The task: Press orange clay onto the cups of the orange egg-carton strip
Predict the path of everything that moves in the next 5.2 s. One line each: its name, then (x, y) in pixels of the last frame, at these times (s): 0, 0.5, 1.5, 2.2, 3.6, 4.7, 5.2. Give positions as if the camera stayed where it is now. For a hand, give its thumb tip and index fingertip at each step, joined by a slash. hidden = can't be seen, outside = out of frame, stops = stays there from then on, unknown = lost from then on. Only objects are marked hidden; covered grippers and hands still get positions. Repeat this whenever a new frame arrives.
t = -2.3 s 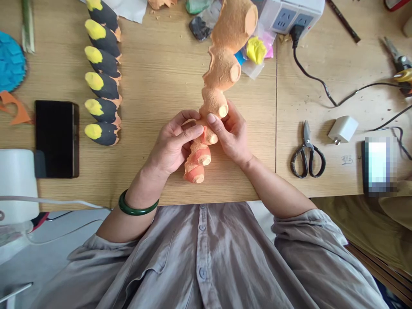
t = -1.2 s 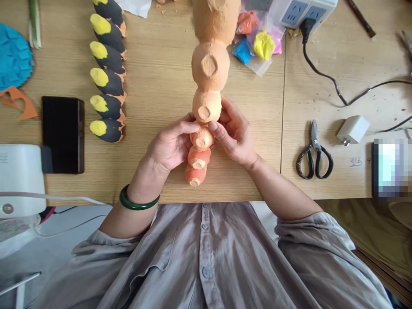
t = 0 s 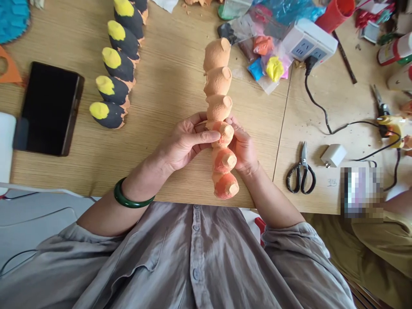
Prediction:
orange egg-carton strip partly coated with clay: (220, 121) (223, 118) (220, 119) (221, 119) (224, 131) (217, 115) (208, 117)
left hand: (226, 133)/(217, 119) (230, 131)/(224, 116) (225, 141)/(220, 116) (228, 135)/(222, 114) (226, 134)/(224, 127) (223, 128)/(220, 111) (215, 121)/(213, 108)
right hand: (225, 109)/(222, 121) (229, 107)/(224, 123) (231, 105)/(223, 121) (225, 109)/(225, 118) (224, 124)/(224, 115) (238, 117)/(223, 102) (212, 139)/(214, 101)

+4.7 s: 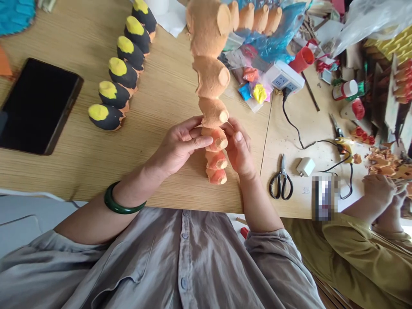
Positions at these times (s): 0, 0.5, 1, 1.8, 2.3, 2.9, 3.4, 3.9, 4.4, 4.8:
orange egg-carton strip partly coated with clay: (214, 126) (205, 127) (212, 122) (208, 125) (207, 126) (208, 126) (210, 125) (212, 122) (211, 122) (209, 124)
left hand: (219, 137)/(216, 122) (213, 131)/(210, 120) (214, 126)/(213, 123) (218, 141)/(211, 121) (218, 145)/(209, 129) (221, 145)/(210, 129) (220, 142)/(209, 129) (222, 141)/(212, 126) (216, 131)/(210, 124) (213, 125)/(207, 127)
right hand: (232, 129)/(218, 115) (208, 146)/(211, 114) (216, 134)/(210, 115) (216, 122)/(209, 137) (214, 121)/(210, 140) (213, 123)/(207, 130) (218, 119)/(212, 134) (220, 118)/(213, 132) (219, 122)/(213, 122) (217, 126)/(212, 116)

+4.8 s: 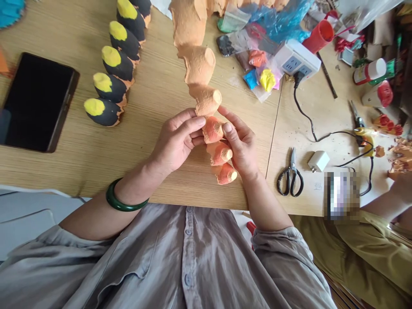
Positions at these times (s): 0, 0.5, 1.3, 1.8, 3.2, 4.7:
orange egg-carton strip partly coated with clay: (210, 116) (205, 118) (206, 117) (208, 116) (214, 107) (220, 112)
left hand: (214, 117)/(208, 119) (212, 116)/(203, 120) (211, 115)/(205, 119) (211, 115)/(206, 118) (219, 132)/(212, 104) (217, 128)/(212, 115)
right hand: (219, 117)/(214, 107) (214, 126)/(212, 106) (212, 128)/(210, 105) (215, 118)/(212, 108) (222, 115)/(219, 128) (217, 126)/(214, 137)

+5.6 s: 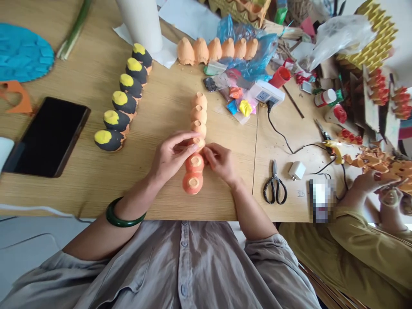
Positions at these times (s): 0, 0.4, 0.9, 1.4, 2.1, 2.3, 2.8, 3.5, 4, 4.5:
clear bag of orange clay: (236, 92) (236, 92) (236, 92) (242, 92) (205, 134) (203, 132) (200, 128) (200, 130) (202, 130) (213, 130)
left hand: (200, 144)/(201, 135) (198, 148)/(202, 137) (198, 147)/(204, 139) (194, 140)/(198, 133) (205, 127)/(200, 117) (202, 125)/(194, 115) (196, 126)/(192, 113) (195, 126)/(191, 111) (196, 131)/(195, 110) (208, 138)/(211, 136)
right hand: (199, 146)/(203, 154) (218, 137)/(215, 142) (242, 98)/(239, 90) (252, 91)/(247, 89) (219, 132)/(211, 138) (218, 133)/(210, 141) (215, 137)/(207, 140) (209, 139)/(204, 142) (211, 137)/(209, 143) (207, 141)/(207, 148)

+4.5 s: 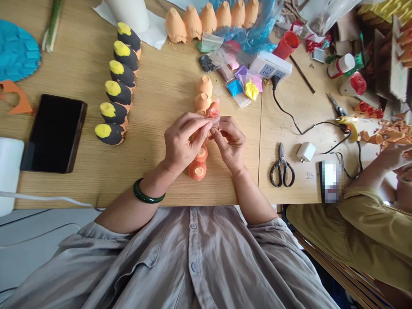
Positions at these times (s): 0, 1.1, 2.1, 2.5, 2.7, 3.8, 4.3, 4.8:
clear bag of orange clay: (213, 114) (202, 129) (196, 132) (196, 130) (194, 130) (184, 122) stops
small piece of orange clay: hidden hidden hidden hidden hidden (210, 127) (207, 134) (218, 129)
left hand: (209, 125)/(212, 122) (203, 117)/(199, 108) (183, 105)/(195, 119) (181, 104)/(192, 119) (182, 100)/(191, 120) (160, 84)/(172, 109) (164, 88)/(173, 110) (154, 81)/(177, 111)
right hand: (208, 128)/(208, 135) (206, 128)/(207, 131) (196, 139)/(189, 130) (193, 142)/(190, 130) (193, 142)/(192, 142) (213, 115)/(207, 128) (203, 119)/(213, 133) (219, 111)/(208, 120)

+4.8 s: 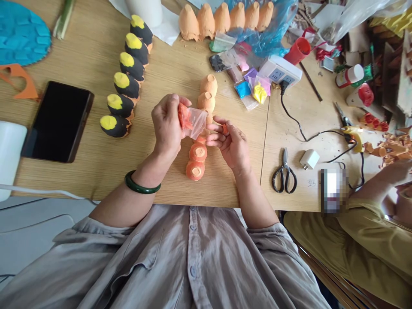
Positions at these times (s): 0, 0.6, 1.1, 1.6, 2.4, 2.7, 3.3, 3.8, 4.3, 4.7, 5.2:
clear bag of orange clay: (191, 120) (192, 122) (192, 122) (193, 122) (194, 124) (196, 124) (200, 128) (204, 127) (204, 129) (209, 130) (204, 124)
small piece of orange clay: (224, 129) (231, 131) (228, 120) (241, 129) (240, 125) (232, 127) hidden hidden hidden hidden hidden
left hand: (164, 75)/(184, 107) (177, 84)/(184, 108) (174, 81)/(184, 107) (176, 87)/(187, 109) (180, 86)/(187, 111) (174, 84)/(188, 109) (184, 95)/(194, 108) (190, 97)/(196, 109) (209, 106)/(204, 113) (209, 110)/(205, 118) (200, 103)/(200, 110)
right hand: (227, 111)/(215, 119) (233, 106)/(224, 128) (228, 113)/(222, 117) (239, 118)/(241, 130) (241, 114)/(237, 123) (227, 116)/(228, 121) (204, 128)/(210, 142) (211, 121)/(211, 137) (215, 121)/(216, 141) (224, 114)/(222, 140) (214, 126)/(216, 143)

